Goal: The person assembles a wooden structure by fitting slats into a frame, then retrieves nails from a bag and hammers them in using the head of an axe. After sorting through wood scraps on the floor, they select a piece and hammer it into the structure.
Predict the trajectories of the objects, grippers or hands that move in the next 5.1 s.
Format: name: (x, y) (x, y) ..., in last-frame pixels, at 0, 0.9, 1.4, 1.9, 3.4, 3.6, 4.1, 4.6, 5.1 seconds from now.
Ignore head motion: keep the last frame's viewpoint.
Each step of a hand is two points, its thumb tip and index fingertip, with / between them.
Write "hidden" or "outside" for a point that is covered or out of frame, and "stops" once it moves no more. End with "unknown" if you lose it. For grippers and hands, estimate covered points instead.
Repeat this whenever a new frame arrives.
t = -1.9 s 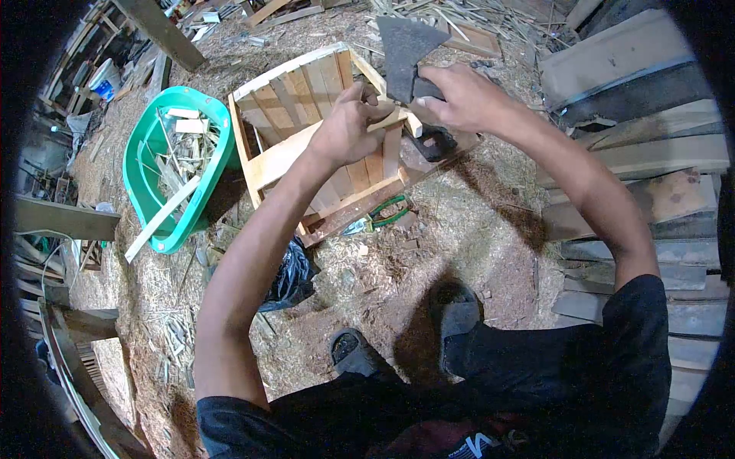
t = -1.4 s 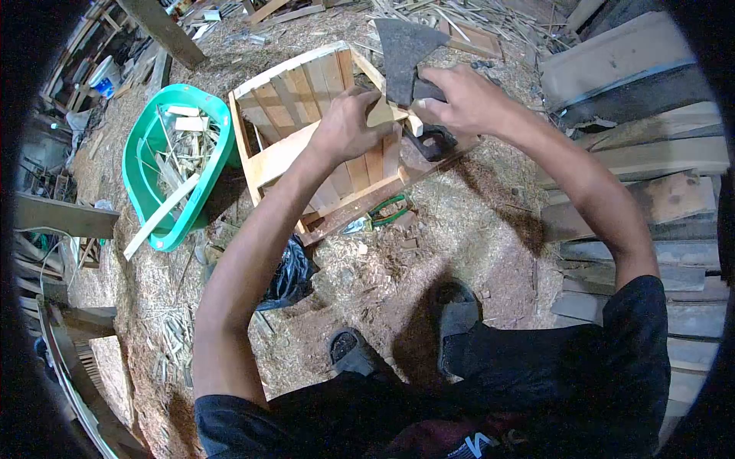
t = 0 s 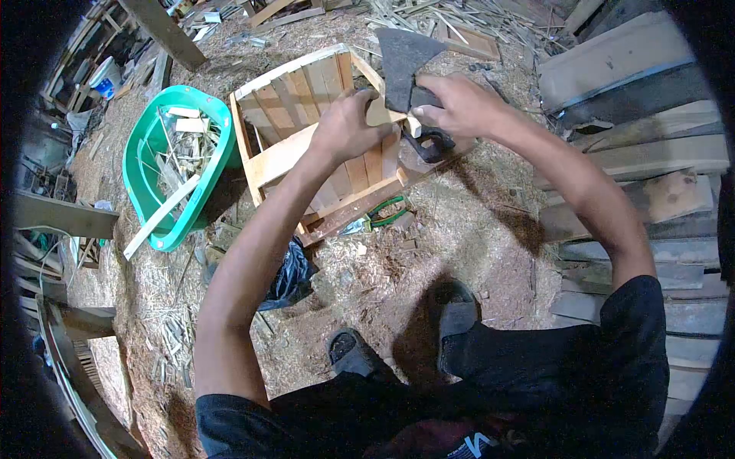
axe with dark wooden handle: (423, 98) (425, 101) (469, 192) (436, 234) (430, 243) (430, 243) (430, 243) (430, 243) (438, 244)
small metal nail: hidden hidden hidden hidden hidden hidden (283, 243) (347, 204) (413, 246)
left hand: (391, 128)/(373, 97) (391, 128)/(373, 97) (388, 119)/(367, 96) (359, 209)/(350, 175) (277, 272)/(270, 258) (273, 269)/(268, 258) (278, 248)/(278, 244) (329, 204)/(341, 206) (409, 248)/(411, 250)
right hand: (422, 107)/(424, 91) (424, 110)/(424, 94) (442, 178)/(447, 178) (415, 227)/(424, 219) (283, 256)/(282, 253) (280, 257)/(282, 254) (291, 236)/(291, 234) (358, 201)/(355, 200) (423, 242)/(431, 231)

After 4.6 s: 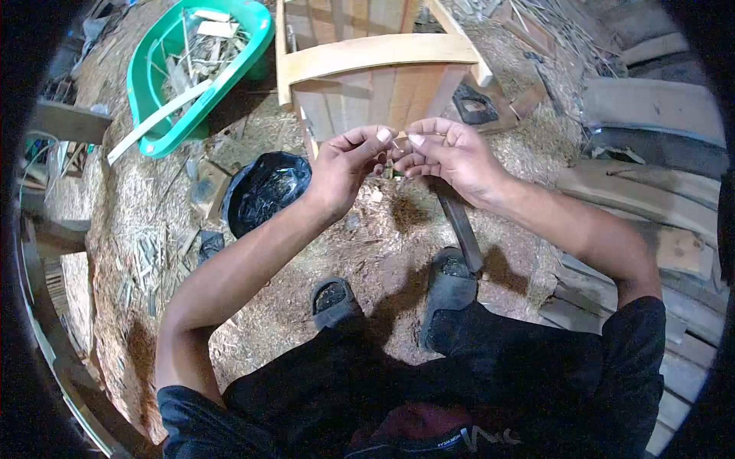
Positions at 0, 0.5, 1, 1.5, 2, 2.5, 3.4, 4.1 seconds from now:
axe with dark wooden handle: (452, 209) (458, 212) (459, 196) (387, 44) (376, 36) (376, 40) (363, 39) (360, 39)
two-tier slatted wooden rack: (377, 71) (377, 71) (377, 71) (377, 71) (367, 66) stops
small metal nail: (400, 138) (438, 207) (408, 164) (303, 47) (292, 56) (292, 64) (289, 58) (281, 59)
left hand: (380, 132)/(391, 137) (434, 207)/(433, 210) (398, 165)/(400, 160) (298, 46)/(296, 37) (286, 58)/(287, 51) (284, 66)/(286, 60) (282, 63)/(285, 58) (277, 64)/(279, 57)
right hand: (415, 138)/(409, 136) (442, 206)/(453, 197) (448, 214)/(456, 192) (361, 62)/(371, 24) (347, 36)/(360, 20) (351, 45)/(362, 30) (349, 32)/(354, 24) (343, 30)/(348, 20)

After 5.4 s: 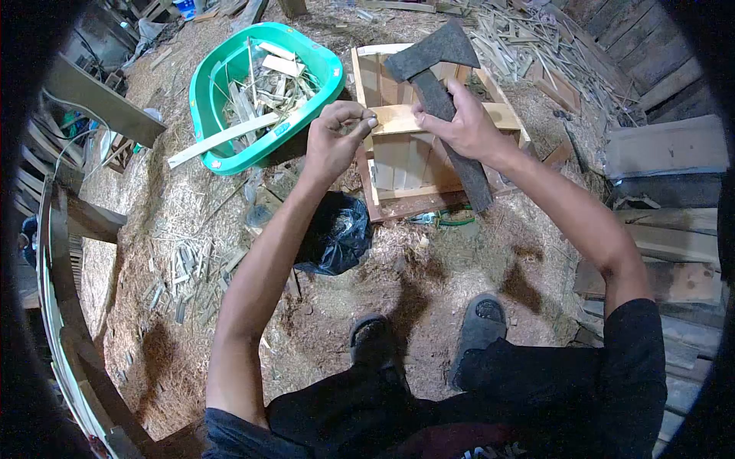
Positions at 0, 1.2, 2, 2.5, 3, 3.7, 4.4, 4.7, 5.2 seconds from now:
axe with dark wooden handle: (442, 109) (441, 108) (415, 107) (418, 105) (421, 101) (438, 112) (424, 98) (424, 87) (431, 74)
left hand: (372, 121)/(368, 116) (375, 121)/(372, 120) (377, 129)/(376, 122) (377, 128)/(376, 122) (376, 129)/(376, 123) (382, 140)/(376, 126) stops
right hand: (421, 116)/(430, 98) (420, 117)/(429, 97) (426, 124)/(417, 87) (429, 125)/(418, 88) (422, 125)/(420, 90) (419, 126)/(423, 101) (423, 120)/(419, 86) (425, 107)/(418, 66) (423, 94)/(422, 58)

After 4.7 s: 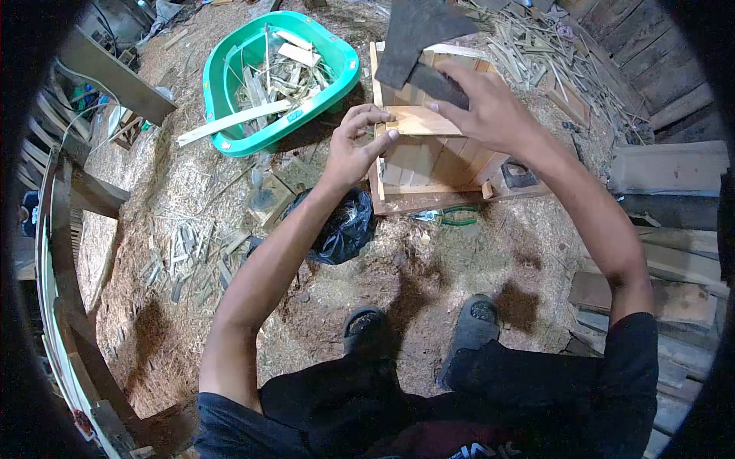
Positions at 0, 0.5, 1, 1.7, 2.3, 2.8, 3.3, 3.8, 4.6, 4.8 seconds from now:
axe with dark wooden handle: (440, 85) (448, 73) (447, 90) (438, 109) (451, 92) (449, 84) (443, 95) (437, 106) (427, 95) (425, 121)
left hand: (394, 135)/(387, 121) (394, 136)/(387, 120) (394, 135)/(387, 121) (394, 136)/(388, 120) (395, 132)/(379, 98) (396, 135)/(384, 103) stops
right hand: (440, 104)/(436, 65) (439, 92)/(440, 58) (435, 103)/(442, 68) (437, 126)/(438, 99) (440, 106)/(446, 83) (439, 97)/(443, 67) (435, 114)/(437, 83) (432, 126)/(434, 95) (425, 115)/(424, 83) (428, 138)/(427, 113)

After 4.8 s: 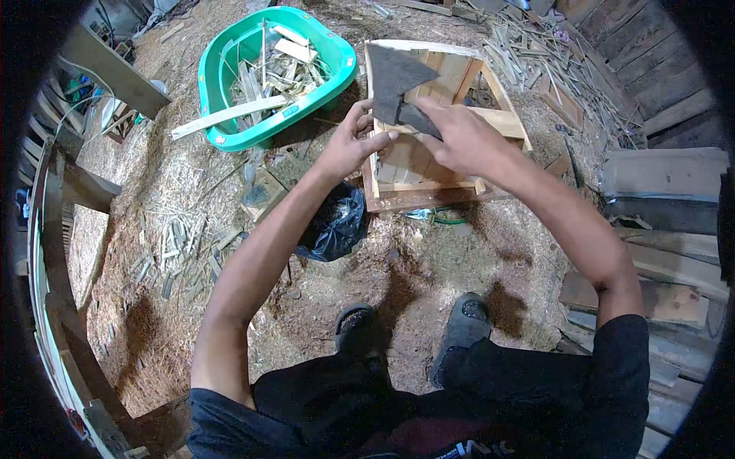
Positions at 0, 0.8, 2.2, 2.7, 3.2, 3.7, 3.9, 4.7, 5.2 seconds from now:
axe with dark wooden handle: (423, 119) (434, 87) (503, 83) (493, 131) (510, 131) (482, 146) (512, 147) (486, 257) (486, 257)
two-tier slatted wooden rack: (435, 122) (434, 114) (443, 112) (439, 117) (439, 120) (439, 122) (439, 122) (468, 116) (490, 130)
left hand: (394, 134)/(384, 103) (414, 115)/(397, 83) (467, 113)/(448, 96) (405, 100)/(398, 108) (417, 121)/(426, 128) (416, 120)/(427, 124) (427, 124)/(429, 127) (455, 147)/(442, 135) (461, 169)/(451, 151)
right hand: (425, 136)/(424, 111) (435, 99)/(447, 78) (486, 90)/(498, 72) (478, 142)/(491, 116) (495, 141)/(504, 119) (477, 158)/(485, 135) (495, 152)/(502, 141) (552, 138)/(552, 141) (551, 125)/(544, 135)

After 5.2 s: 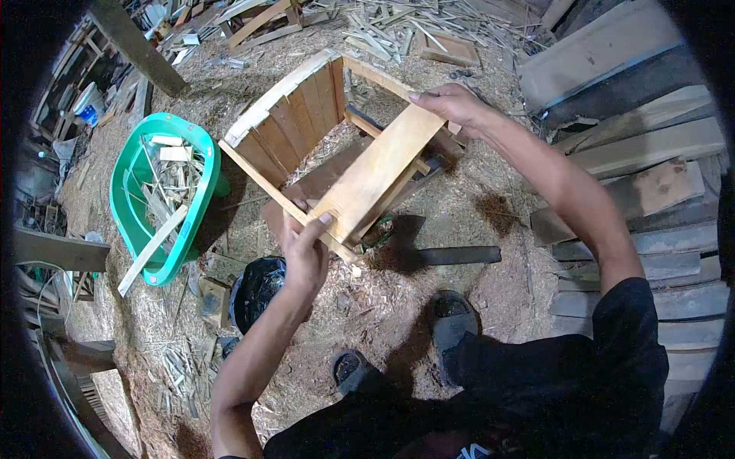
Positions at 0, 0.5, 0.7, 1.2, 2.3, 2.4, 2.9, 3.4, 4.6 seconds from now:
two-tier slatted wooden rack: (342, 151) (326, 125) (317, 135) (307, 158) (308, 157) (306, 160) (302, 162) (302, 172) (313, 171)
left hand: (324, 219)/(311, 201) (287, 202)/(277, 171) (293, 211)/(283, 181) (254, 201)/(263, 195) (311, 205)/(270, 173) (298, 203)/(269, 173) (216, 206)/(239, 189) (240, 199)/(255, 195) (239, 210)/(265, 203)
right hand: (412, 97)/(416, 109) (444, 63)/(410, 92) (405, 107)/(401, 117) (393, 178)/(391, 165) (408, 67)/(394, 78) (399, 66)/(387, 77) (383, 65)/(372, 78) (401, 99)/(382, 105) (389, 121)/(388, 127)

